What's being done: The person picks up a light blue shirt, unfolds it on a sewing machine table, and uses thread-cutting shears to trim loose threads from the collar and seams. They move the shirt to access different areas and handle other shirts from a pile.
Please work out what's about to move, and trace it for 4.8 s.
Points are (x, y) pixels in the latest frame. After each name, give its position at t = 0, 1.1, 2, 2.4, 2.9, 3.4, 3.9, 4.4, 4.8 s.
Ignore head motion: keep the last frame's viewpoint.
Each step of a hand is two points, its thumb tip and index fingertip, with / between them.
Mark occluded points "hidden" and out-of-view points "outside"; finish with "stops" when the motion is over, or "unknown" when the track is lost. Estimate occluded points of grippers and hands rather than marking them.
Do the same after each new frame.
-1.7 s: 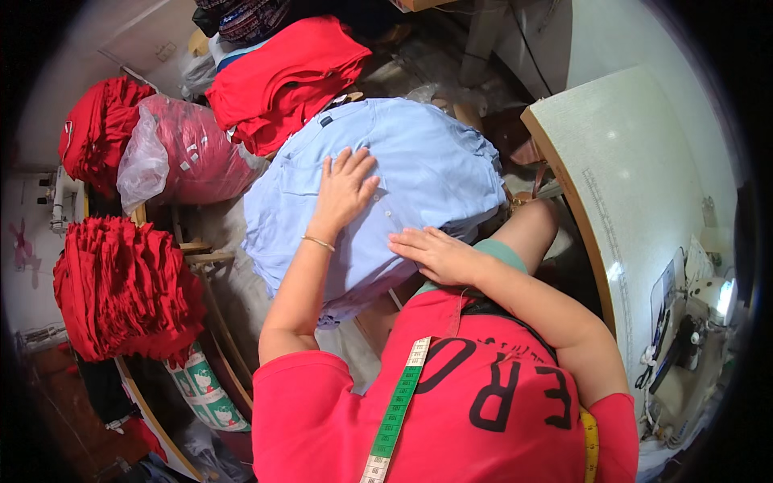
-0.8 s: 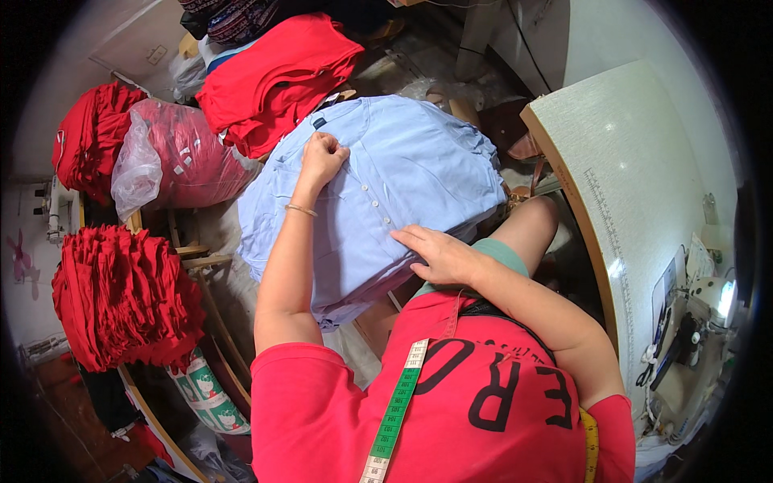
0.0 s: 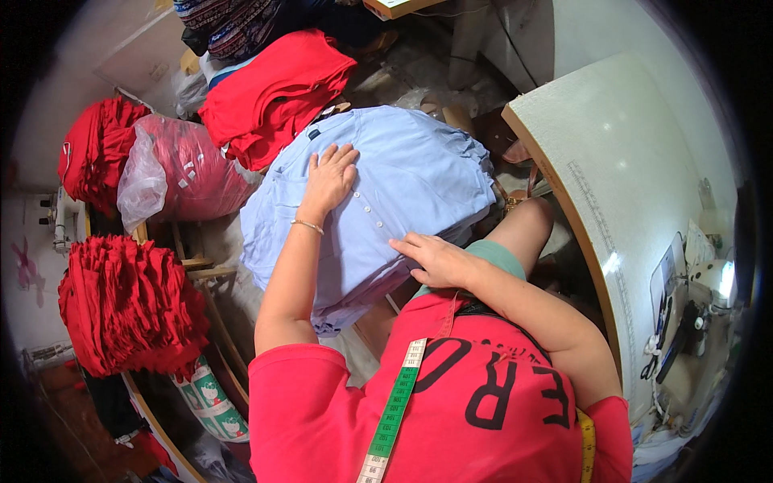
light blue button shirt: hidden hidden outside outside outside (692, 379) (713, 239) (720, 255) (618, 269)
left hand: (352, 168)/(354, 153) (421, 305)/(425, 299) (607, 262)/(625, 248) (600, 233)/(613, 220) (628, 317)/(636, 309) unknown
right hand: (416, 271)/(393, 242) (468, 274)/(455, 259) (599, 468)/(611, 467) outside unknown

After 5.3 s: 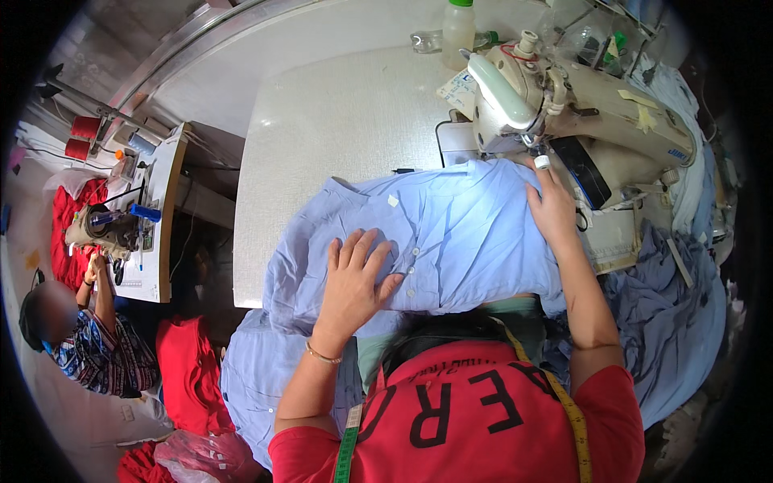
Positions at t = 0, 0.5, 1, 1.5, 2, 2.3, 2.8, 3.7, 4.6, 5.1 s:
light blue button shirt: (417, 242) (411, 241) (416, 241) (409, 243) (403, 240) stops
left hand: (396, 278)/(387, 247) (387, 262)/(380, 239) (381, 209)/(377, 197) (385, 198)/(383, 193) (380, 193)/(380, 189) (380, 194)/(379, 190) (380, 193)/(380, 188) (381, 193)/(385, 187) (408, 255)/(400, 226) (416, 257)/(402, 223)
right hand: (529, 185)/(531, 165) (433, 250)/(427, 229) (440, 214)/(439, 199) (424, 194)/(427, 188) (406, 191)/(408, 187) (405, 192)/(408, 187) (405, 191)/(407, 185) (402, 203)/(401, 185) (408, 241)/(399, 185) (415, 198)/(401, 175)

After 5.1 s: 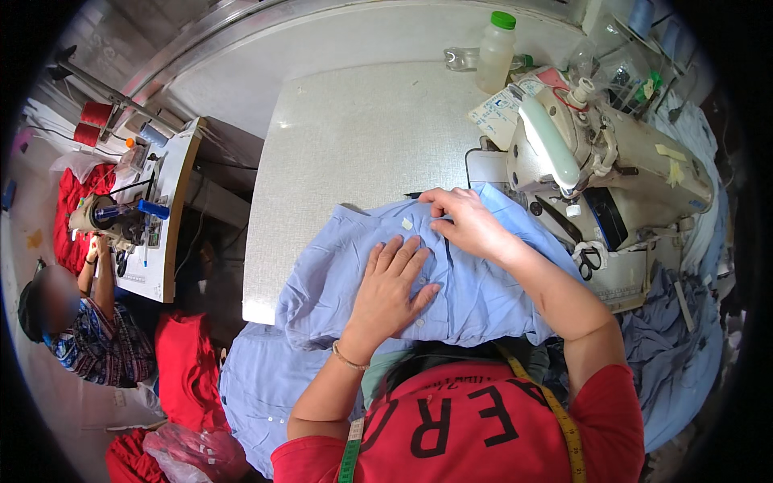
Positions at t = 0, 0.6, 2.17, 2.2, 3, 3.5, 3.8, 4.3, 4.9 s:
left hand: (434, 287)/(424, 252) (435, 287)/(425, 252) (401, 239)/(396, 234) (401, 239)/(396, 234) (398, 234)/(394, 235) (396, 234)/(395, 234) (397, 234)/(395, 232) (408, 225)/(404, 228) (390, 218)/(390, 223)
right hand: (438, 225)/(426, 201) (425, 220)/(416, 200) (413, 229)/(415, 230) (413, 231)/(415, 231) (412, 232)/(411, 229) (410, 231)/(410, 228) (410, 230)/(407, 227) (420, 216)/(418, 216) (407, 217)/(410, 219)

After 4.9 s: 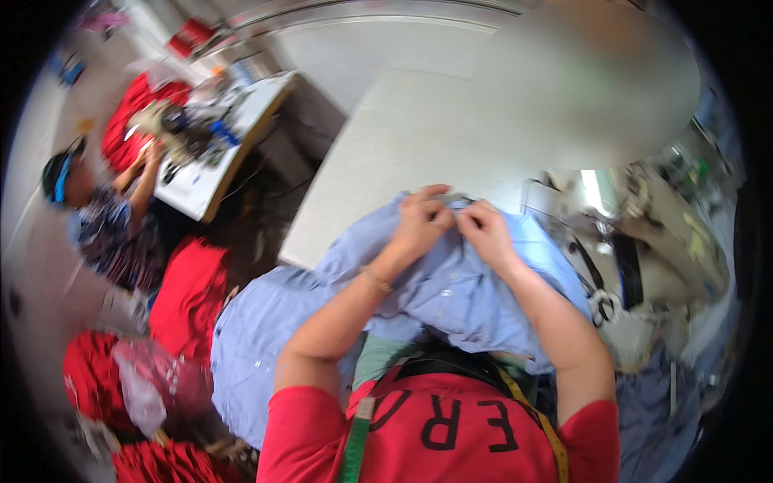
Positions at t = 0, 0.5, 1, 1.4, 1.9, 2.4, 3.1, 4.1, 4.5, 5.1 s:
light blue button shirt: (447, 278) (452, 275) (449, 280) (444, 279) (445, 279) (449, 275) (450, 269) (480, 282) (461, 280) (463, 282)
small pale tape sticker: hidden (450, 219) (378, 226) (278, 245) hidden hidden hidden hidden hidden hidden
left hand: (444, 216)/(442, 220) (444, 220)/(446, 226) (364, 231)/(366, 231) (273, 244)/(271, 242) (282, 253)/(288, 249) (449, 234)/(445, 213) (435, 224)/(435, 216) (428, 224)/(430, 226) (434, 222)/(439, 222) (440, 221)/(444, 219)
right hand: (460, 219)/(462, 222) (459, 221)/(457, 224) (467, 218)/(469, 223) (470, 216)/(471, 220) (470, 221)/(472, 223) (459, 222)/(457, 222) (461, 228)/(460, 228) (573, 279)/(570, 264) (584, 290)/(584, 267) (595, 304)/(596, 290)

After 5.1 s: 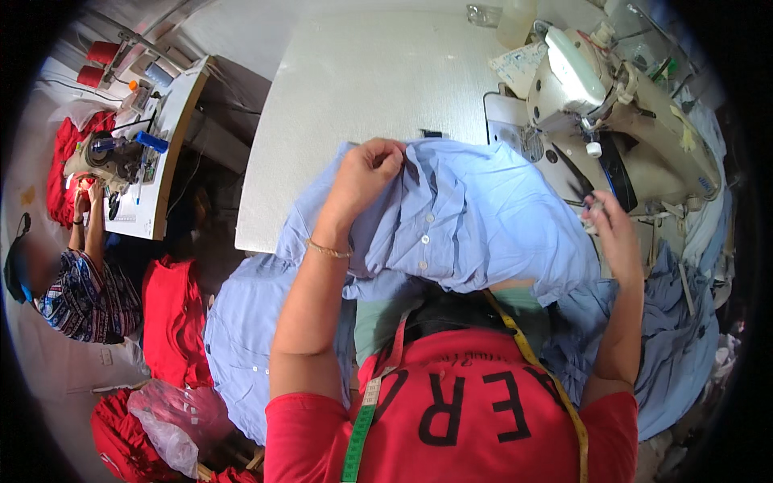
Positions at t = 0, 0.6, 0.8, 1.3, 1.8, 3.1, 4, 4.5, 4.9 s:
light blue button shirt: (441, 217) (431, 217) (432, 217) (429, 216) (431, 216) (430, 217) (396, 165) (403, 163) (405, 160)
black thread snips on a white cord: (587, 200) (423, 164) (423, 162) (420, 162) (568, 160) (600, 196) stops
left hand: (398, 156)/(402, 154) (399, 163)/(400, 162) (400, 165)/(400, 164) (400, 164)/(401, 164) (373, 133)/(380, 137) (357, 262)/(360, 245) (375, 169)/(356, 135) (358, 187)/(352, 151) (417, 218)/(405, 191)
right hand: (592, 212)/(589, 197) (431, 178)/(441, 167) (430, 177)/(440, 167) (429, 176)/(440, 169) (572, 187)/(574, 162) (435, 154)/(438, 143) (474, 144)/(470, 113) (480, 171)/(478, 135) (480, 171)/(480, 143)

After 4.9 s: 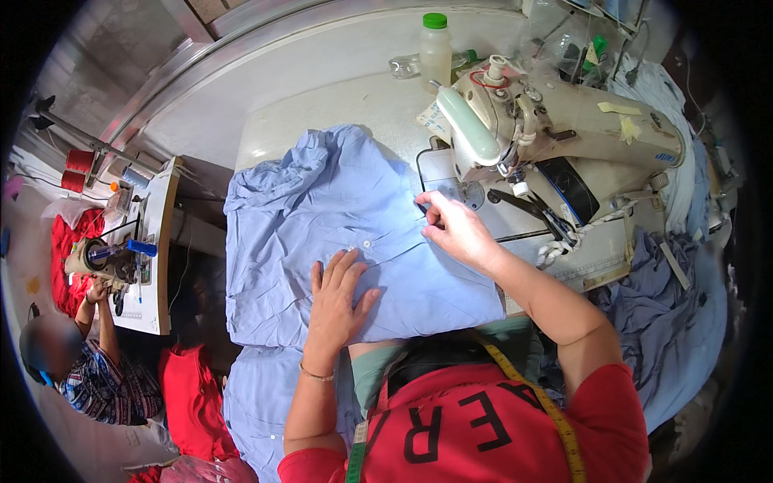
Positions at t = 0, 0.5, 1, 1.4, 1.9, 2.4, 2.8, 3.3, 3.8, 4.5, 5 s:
left hand: (379, 291)/(363, 269) (377, 295)/(363, 274) (405, 288)/(389, 252) (403, 289)/(386, 256) (405, 288)/(385, 255) (405, 288)/(382, 256) (403, 286)/(383, 254) (398, 283)/(379, 255) (389, 280)/(378, 254) (392, 275)/(378, 249) (348, 325)/(314, 296)
right hand: (428, 232)/(424, 205) (430, 226)/(425, 200) (427, 226)/(421, 199) (431, 226)/(418, 203) (431, 226)/(420, 214) (432, 227)/(420, 213) (430, 226)/(422, 219) (431, 225)/(422, 218) (431, 224)/(423, 216) (416, 218)/(416, 186) (420, 202)/(414, 180)

